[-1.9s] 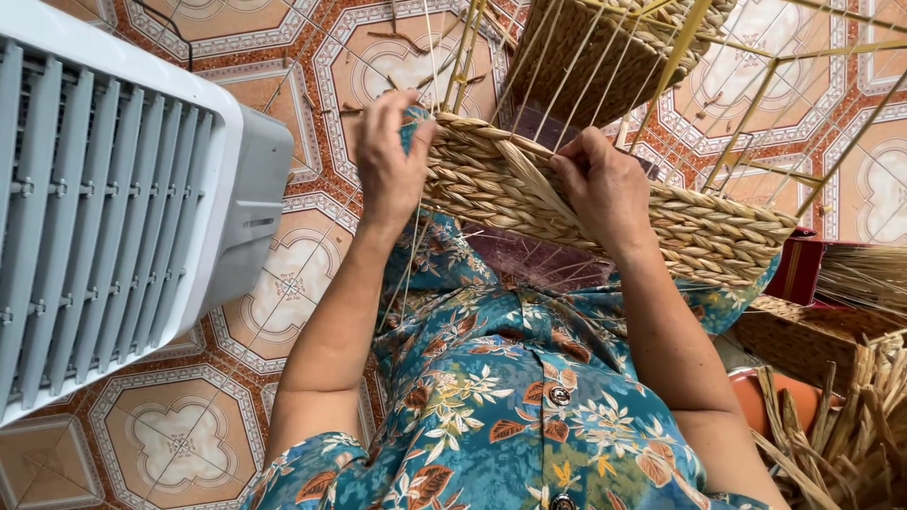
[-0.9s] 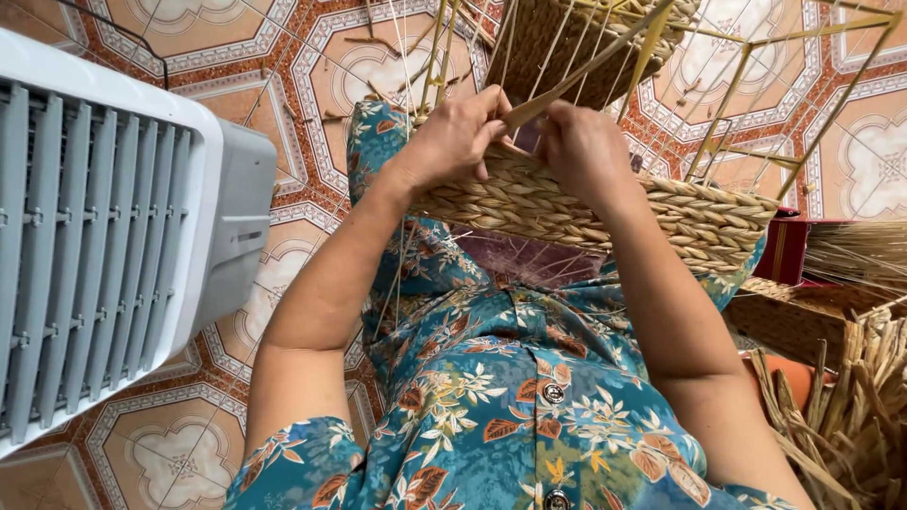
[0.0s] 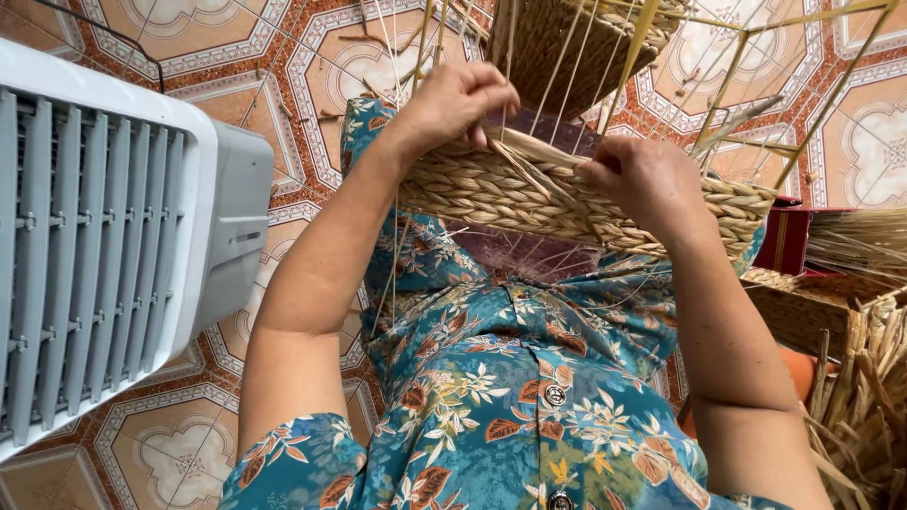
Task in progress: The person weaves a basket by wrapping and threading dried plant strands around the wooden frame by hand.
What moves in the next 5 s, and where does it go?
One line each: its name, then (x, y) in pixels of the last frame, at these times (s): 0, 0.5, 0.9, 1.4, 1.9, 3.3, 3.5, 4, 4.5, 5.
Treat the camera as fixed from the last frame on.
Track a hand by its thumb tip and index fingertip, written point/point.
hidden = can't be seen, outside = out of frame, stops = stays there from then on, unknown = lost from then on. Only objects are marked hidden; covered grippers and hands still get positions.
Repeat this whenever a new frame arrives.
dried plant strand: (567, 159) (669, 145) (696, 150) (543, 180) (562, 185) (580, 241) (581, 239) (571, 214) (544, 178) (596, 105)
dried plant strand: (546, 184) (537, 139) (595, 93) (593, 140) (739, 164) (739, 164) (739, 164) hidden hidden hidden
long dried plant strand: hidden hidden hidden hidden hidden (902, 234) (816, 280) (708, 220) (681, 218) (717, 270)
left hand: (506, 94)/(510, 103) (520, 116)/(520, 103) (521, 126)/(519, 123) (524, 145)/(537, 135) (521, 105)/(527, 91) (507, 125)/(516, 103) (510, 129)/(515, 111) (522, 141)/(523, 138) (536, 117)/(533, 107) (543, 140)/(540, 137)
right hand: (579, 173)/(600, 168) (543, 163)/(554, 158) (552, 132)/(552, 119) (552, 137)/(567, 125) (587, 198)/(598, 179) (856, 225)/(857, 227) (656, 161)/(662, 152) (539, 140)/(546, 125) (555, 197)/(581, 188) (586, 137)/(588, 130)

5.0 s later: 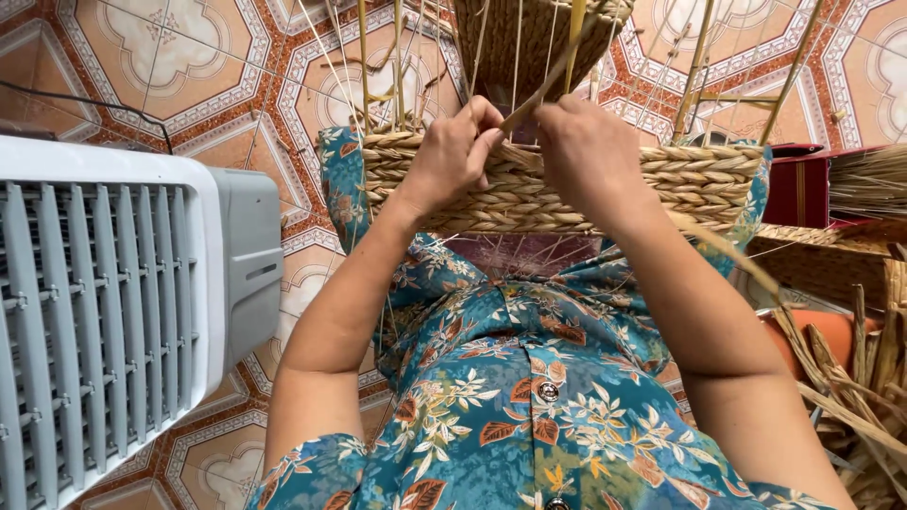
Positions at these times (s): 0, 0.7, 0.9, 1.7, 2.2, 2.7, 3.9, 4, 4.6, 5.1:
dried plant strand: (546, 88) (591, 130) (578, 142) (678, 87) (689, 82) (544, 273) (553, 179) (553, 176) (585, 71) (677, 122)
long dried plant strand: (701, 234) (606, 236) (607, 235) (687, 204) (678, 47) (667, 52) (682, 177) (690, 185) (708, 225) (603, 197)
left hand: (501, 132)/(499, 130) (514, 132)/(524, 132) (512, 114)/(514, 128) (510, 132)/(523, 83) (521, 130)/(515, 129) (521, 130)/(519, 121) (528, 116)/(530, 93) (531, 119)/(531, 99) (546, 124)/(537, 122) (550, 142)/(549, 141)
right hand: (541, 122)/(540, 115) (574, 146)/(590, 120) (589, 149)/(610, 138) (552, 149)/(568, 141) (567, 162)/(578, 143) (560, 118)/(547, 105) (567, 209)/(585, 198) (573, 199)/(592, 194) (584, 104)/(575, 90) (636, 125)/(628, 118)

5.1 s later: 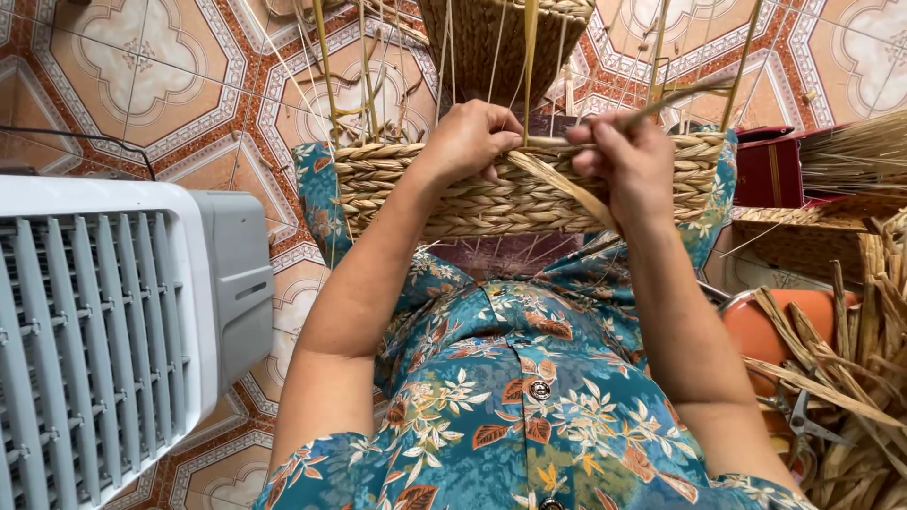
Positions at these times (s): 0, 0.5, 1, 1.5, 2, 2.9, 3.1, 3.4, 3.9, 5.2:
dried plant strand: (638, 113) (613, 132) (590, 148) (568, 164) (604, 186) (574, 91) (607, 129) (600, 147) hidden hidden
long dried plant strand: (574, 191) (576, 185) (617, 87) (673, 125) (638, 159) (614, 165) (609, 166) (609, 167) (614, 156) (669, 138)
left hand: (517, 141)/(517, 140) (533, 170)/(559, 131) (524, 137)/(527, 129) (539, 130)/(541, 138) (545, 118)/(556, 118) (552, 124)/(553, 118) (570, 127)/(577, 122) (562, 106)/(561, 120) (578, 138)/(585, 84) (607, 136)/(607, 136)
right hand: (599, 119)/(591, 113) (594, 205)/(590, 191) (560, 112)/(561, 96) (641, 109)/(629, 112) (628, 176)/(649, 160) (576, 118)/(577, 116) (617, 134)/(636, 113) (621, 155)/(651, 155) (634, 173)/(656, 161) (676, 137)/(692, 125)

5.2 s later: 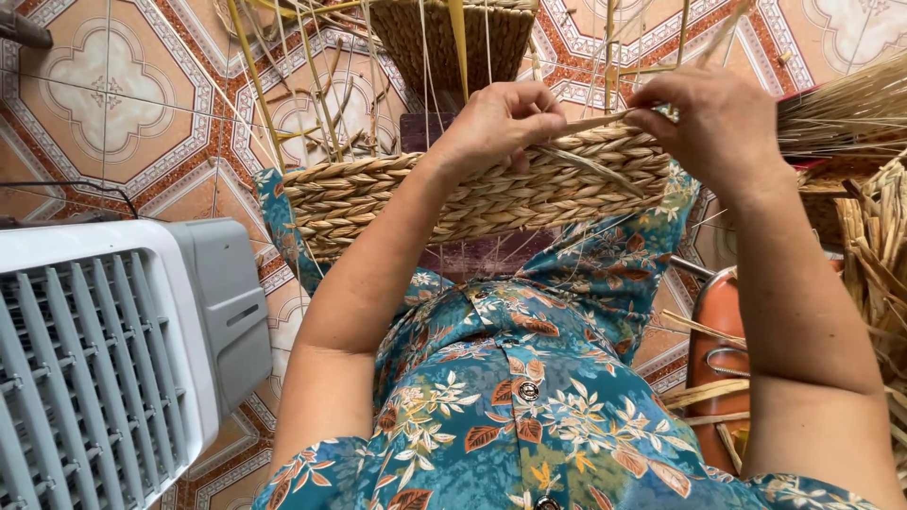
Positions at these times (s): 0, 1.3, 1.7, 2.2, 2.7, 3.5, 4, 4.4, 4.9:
partly woven basket on a frame: (475, 191) (472, 193) (472, 194) (485, 174) (488, 178) (479, 176) (467, 188) stops
long dried plant strand: (624, 118) hidden (608, 159) (626, 156) (641, 160) (641, 160) (626, 166) (610, 175) (603, 176)
thick dried plant strand: hidden hidden hidden hidden hidden (823, 146) (884, 78) (786, 173) (756, 170)
left hand: (555, 125)/(556, 124) (555, 117)/(558, 119) (571, 109)/(573, 115) (490, 104)/(501, 83) (484, 127)/(497, 119) (505, 141)/(521, 132) (532, 132)/(540, 124) (557, 133)/(553, 127) (545, 162)/(538, 157)
right hand: (623, 118)/(637, 103) (577, 117)/(575, 112) (613, 127)/(638, 123) (719, 164)/(721, 149) (831, 203)/(846, 196) (807, 58)/(824, 40) (609, 51)/(604, 37) (592, 131)/(602, 119) (556, 143)/(557, 125)

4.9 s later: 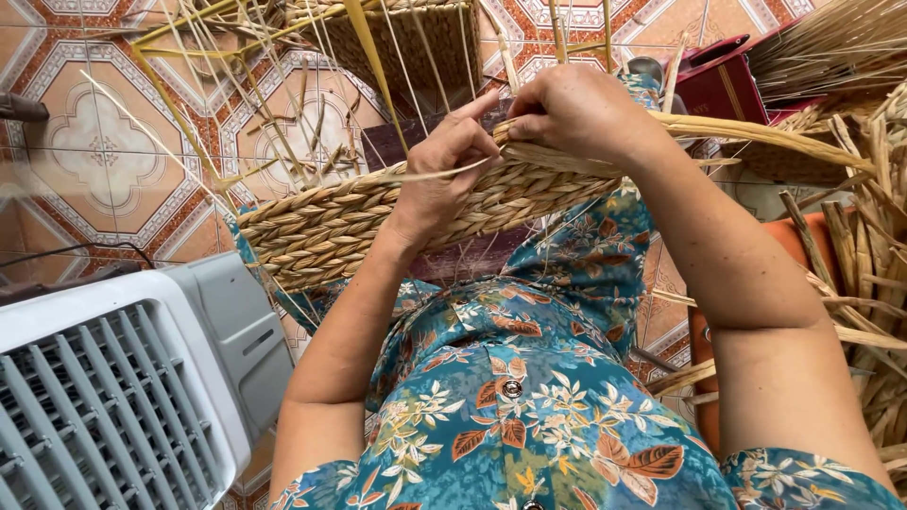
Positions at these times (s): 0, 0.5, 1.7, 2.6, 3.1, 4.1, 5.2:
long dried plant strand: (567, 160) (533, 147) (572, 70) hidden hidden (615, 147) (624, 91)
thick dried plant strand: (723, 129) (675, 108) (583, 140) (567, 128) outside (783, 33) (844, 83)
left hand: (501, 158)/(491, 154) (495, 111)/(486, 98) (518, 102)/(510, 102) (516, 102)/(508, 47) (547, 96)/(529, 94) (561, 103)/(578, 88) (549, 76)/(558, 80)
right hand: (514, 134)/(514, 116) (545, 166)/(562, 154) (597, 44)/(575, 51) (571, 157)/(588, 118) (556, 93)/(571, 79) (596, 91)/(615, 57) (670, 81)/(670, 79)

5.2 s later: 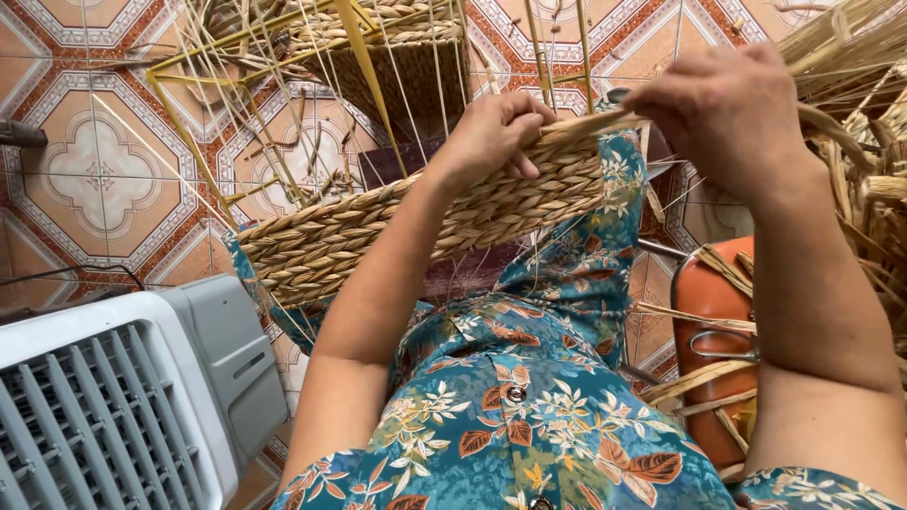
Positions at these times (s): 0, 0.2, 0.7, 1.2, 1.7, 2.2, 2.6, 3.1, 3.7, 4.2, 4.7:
long dried plant strand: (602, 120) (590, 97) (562, 50) (610, 122) (632, 121) (626, 142) (617, 156) (587, 145) (611, 163) (617, 170) (621, 174)
thick dried plant strand: (794, 113) (760, 116) (728, 179) (674, 165) (608, 155) (632, 95) (601, 49) (585, 29) (552, 34) (564, 37) (475, 43)
left hand: (534, 108)/(543, 111) (568, 132)/(562, 142) (544, 107)/(543, 113) (566, 103)/(575, 106) (538, 91)/(516, 100) (595, 128)/(587, 131) (569, 114)/(562, 115) (562, 108)/(564, 58) (564, 116)/(560, 126) (565, 106)/(573, 108) (559, 98)/(566, 99)
right hand: (643, 112)/(643, 110) (605, 77)/(609, 76) (607, 60)/(600, 67) (621, 120)/(632, 118) (627, 164)/(630, 149) (633, 81)/(641, 75) (601, 95)/(592, 106) (600, 128)/(595, 128) (574, 98)/(557, 102) (609, 120)/(610, 125) (596, 101)/(589, 98)

